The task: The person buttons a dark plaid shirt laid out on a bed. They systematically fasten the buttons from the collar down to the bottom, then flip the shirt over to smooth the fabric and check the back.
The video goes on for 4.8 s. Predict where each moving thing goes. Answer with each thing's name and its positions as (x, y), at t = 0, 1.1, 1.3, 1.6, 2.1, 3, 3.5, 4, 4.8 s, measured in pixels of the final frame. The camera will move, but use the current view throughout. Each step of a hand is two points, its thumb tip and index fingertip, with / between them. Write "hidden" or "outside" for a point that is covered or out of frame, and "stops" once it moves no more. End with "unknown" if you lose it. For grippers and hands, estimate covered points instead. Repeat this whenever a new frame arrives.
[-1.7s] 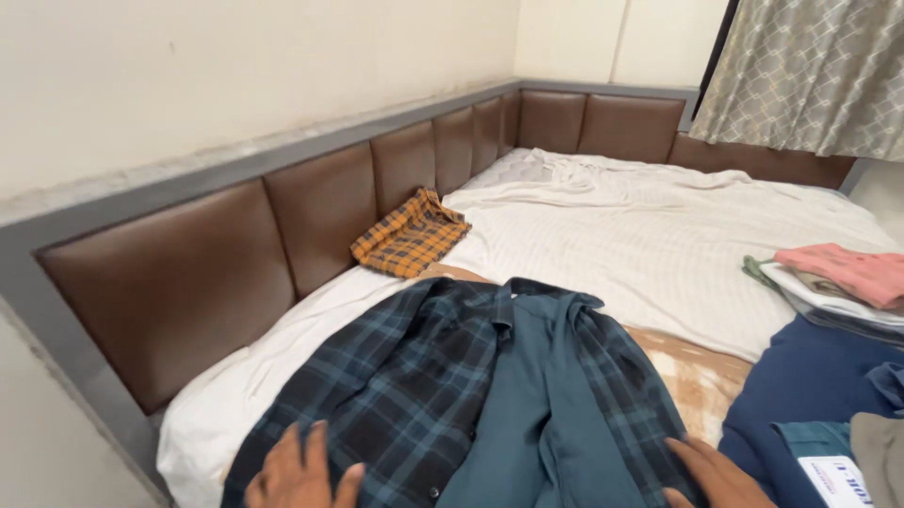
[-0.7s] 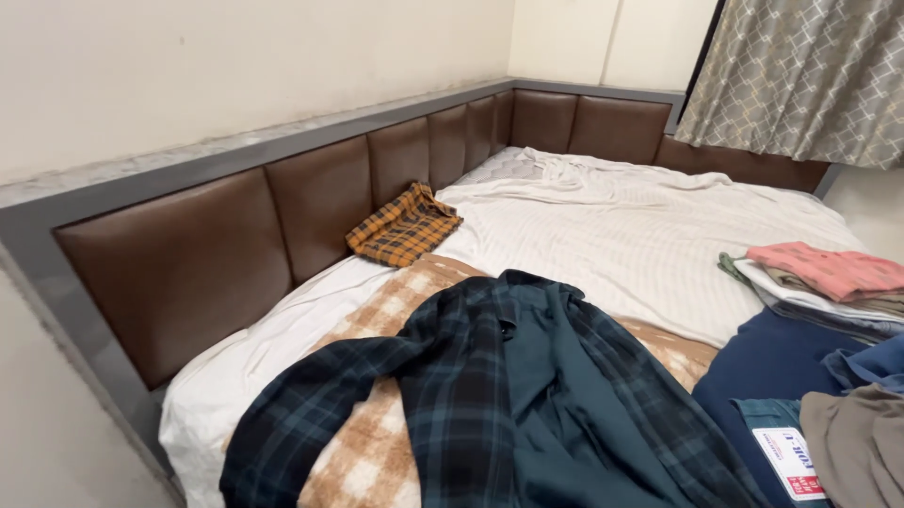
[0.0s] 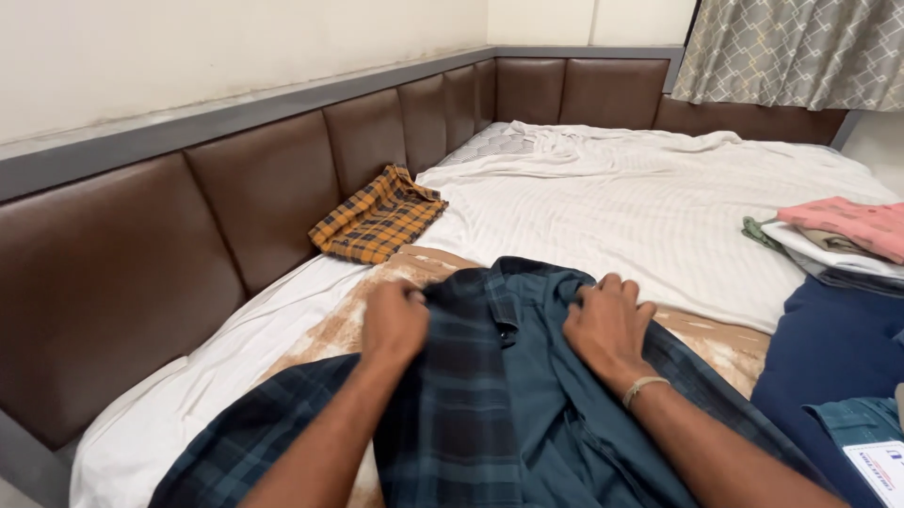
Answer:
dark blue plaid shirt: (501, 409) (425, 470) (415, 455) outside (532, 401) (478, 401) (514, 440) (491, 464) (504, 446)
left hand: (425, 298)/(410, 293) (263, 369)/(257, 365) (202, 313)/(200, 303) outside outside unknown
right hand: (572, 311)/(581, 306) (492, 350)/(475, 325) (561, 246)/(560, 243) outside outside outside/(709, 495) outside unknown

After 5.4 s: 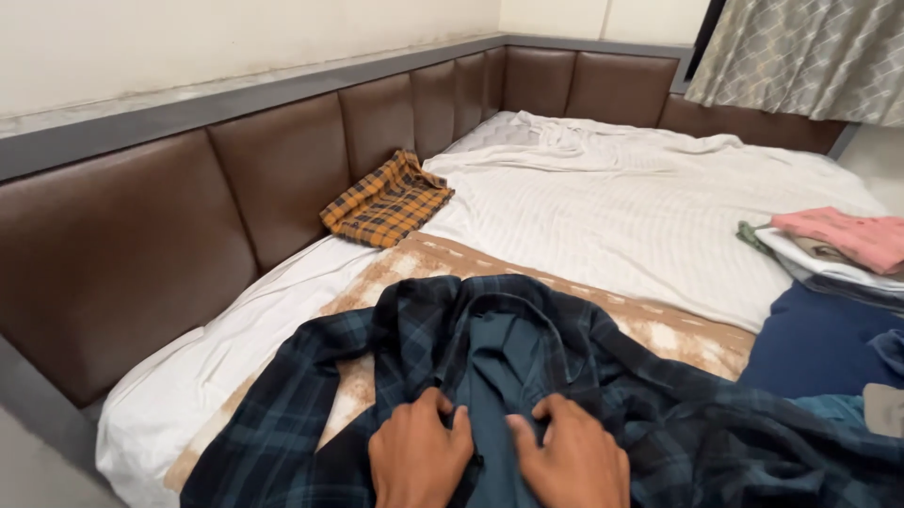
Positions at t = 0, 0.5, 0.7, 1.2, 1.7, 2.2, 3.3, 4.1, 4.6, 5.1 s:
dark blue plaid shirt: (501, 416) (506, 424) (513, 435) (476, 433) (493, 433) (508, 435) (522, 429) (490, 423) (492, 423) (483, 427)
left hand: (464, 415)/(437, 413) (454, 399)/(430, 420) (445, 381)/(438, 385) (442, 390)/(431, 392) (453, 389)/(464, 358) (482, 427)/(499, 376) (494, 386)/(486, 390) (481, 398)/(485, 406) (484, 401)/(489, 408) (471, 395)/(475, 404)
right hand: (517, 421)/(543, 420) (539, 394)/(566, 371) (582, 385)/(610, 354) (484, 435)/(520, 399) (521, 419)/(532, 392) (515, 400)/(509, 415) (536, 384)/(529, 379) (505, 410)/(502, 418) (503, 415)/(503, 415) (496, 423)/(493, 426)

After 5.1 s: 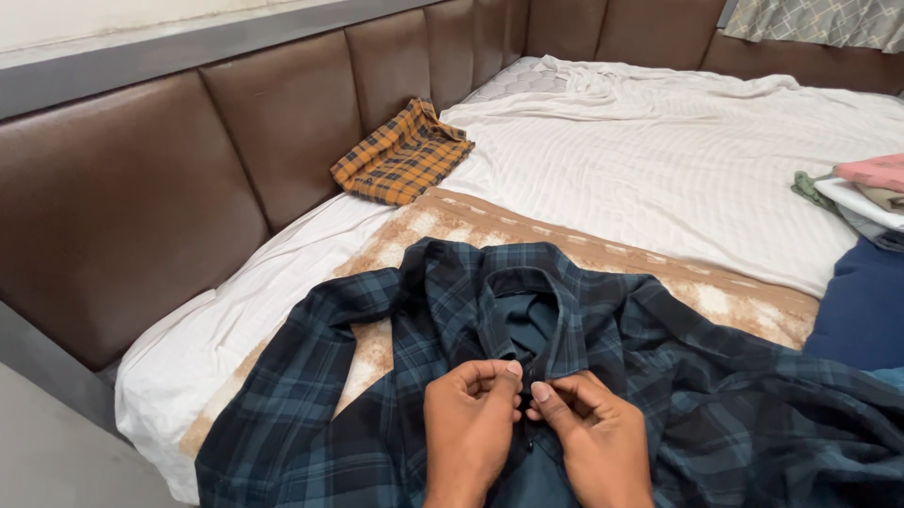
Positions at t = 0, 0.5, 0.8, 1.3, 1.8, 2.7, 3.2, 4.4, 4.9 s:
dark blue plaid shirt: (525, 395) (534, 400) (536, 403) (532, 406) (536, 409) (533, 367) (530, 355) (536, 364) (544, 364)
left hand: (514, 361)/(518, 370) (519, 365)/(518, 374) (528, 371)/(528, 381) (526, 369)/(530, 379) (529, 378)/(533, 389) (530, 374)/(524, 374) (527, 365)/(517, 372) (524, 362)/(531, 379) (530, 369)/(533, 389)
right hand: (540, 391)/(536, 393) (546, 386)/(548, 387) (547, 387)/(552, 388) (541, 388)/(540, 390) (553, 388)/(539, 389) (538, 390)/(535, 388) (538, 377)/(538, 377) (537, 378)/(543, 372) (539, 382)/(547, 372)

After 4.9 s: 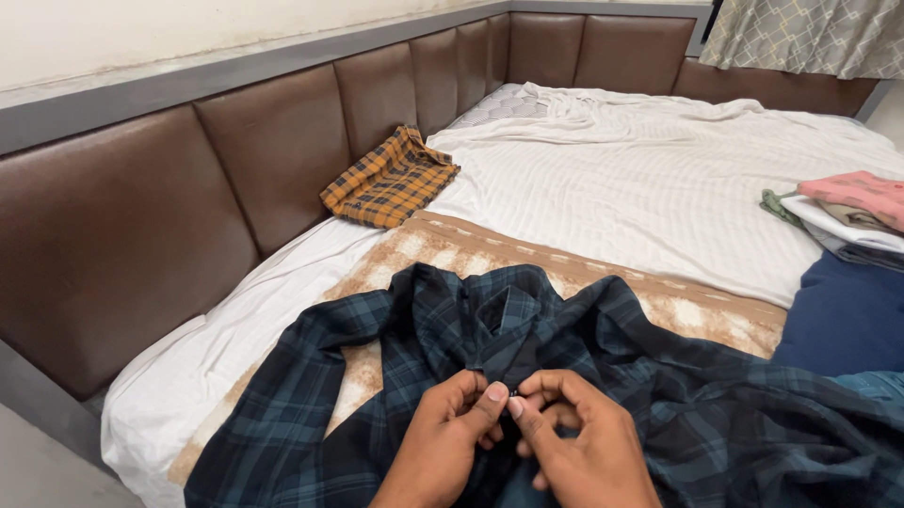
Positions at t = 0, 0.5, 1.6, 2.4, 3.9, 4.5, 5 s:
dark blue plaid shirt: (516, 384) (515, 396) (508, 402) (540, 406) (547, 435) (544, 411) (544, 422)
left hand: (502, 389)/(507, 409) (504, 380)/(503, 383) (488, 363)/(493, 356) (508, 426)/(509, 424) (486, 330)/(491, 306) (425, 416)/(419, 383) (441, 416)/(445, 385)
right hand: (511, 401)/(519, 391) (531, 392)/(547, 418) (509, 407)/(526, 375) (567, 361)/(565, 353) (586, 411)/(586, 387) (598, 404)/(603, 365) (587, 409)/(591, 391)

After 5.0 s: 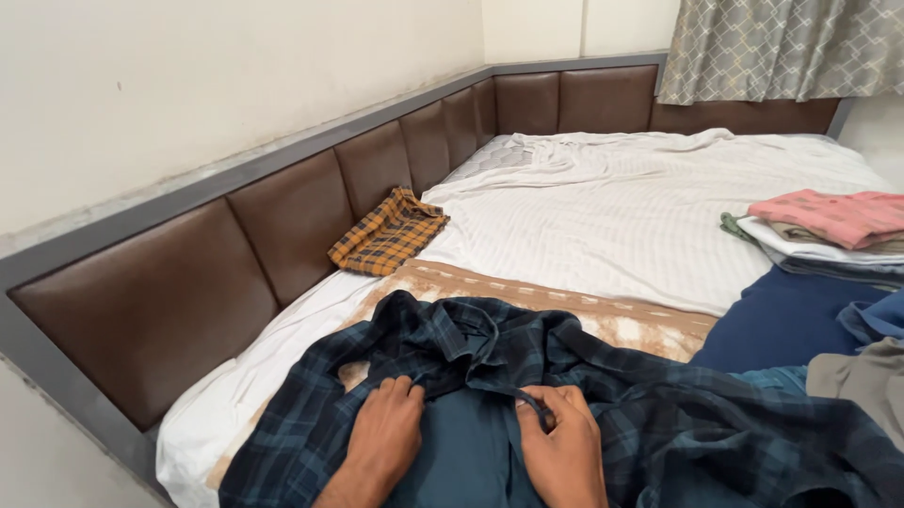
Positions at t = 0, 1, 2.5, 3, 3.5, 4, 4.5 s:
dark blue plaid shirt: (494, 416) (454, 420) (466, 410) (465, 415) (462, 416) (470, 415) (470, 415)
left hand: (417, 417)/(420, 393) (455, 449)/(444, 437) (448, 414)/(448, 428) (451, 421)/(456, 431) stops
right hand: (523, 402)/(528, 389) (469, 461)/(464, 421) (482, 426)/(488, 416) (477, 438)/(480, 425) (469, 438)/(472, 422) (479, 439)/(480, 433) (484, 437)/(478, 435)

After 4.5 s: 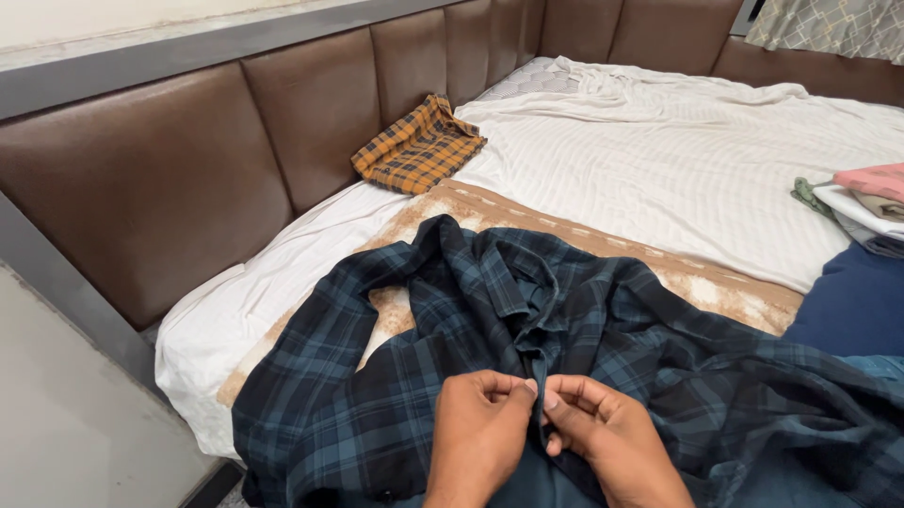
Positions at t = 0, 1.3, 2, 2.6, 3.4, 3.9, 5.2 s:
dark blue plaid shirt: (540, 370) (543, 373) (570, 371) (582, 365) (540, 367) (541, 375) (551, 376)
left hand: (528, 379)/(524, 393) (527, 352)/(531, 369) (550, 301)/(526, 283) (534, 365)/(527, 324) (521, 430)/(517, 418) (531, 441)/(518, 447) (551, 446)/(515, 429)
right hand: (552, 396)/(538, 391) (549, 410)/(557, 384) (530, 480)/(527, 432) (584, 414)/(585, 369) (550, 422)/(559, 408) (565, 432)/(562, 413) (570, 413)/(574, 404)

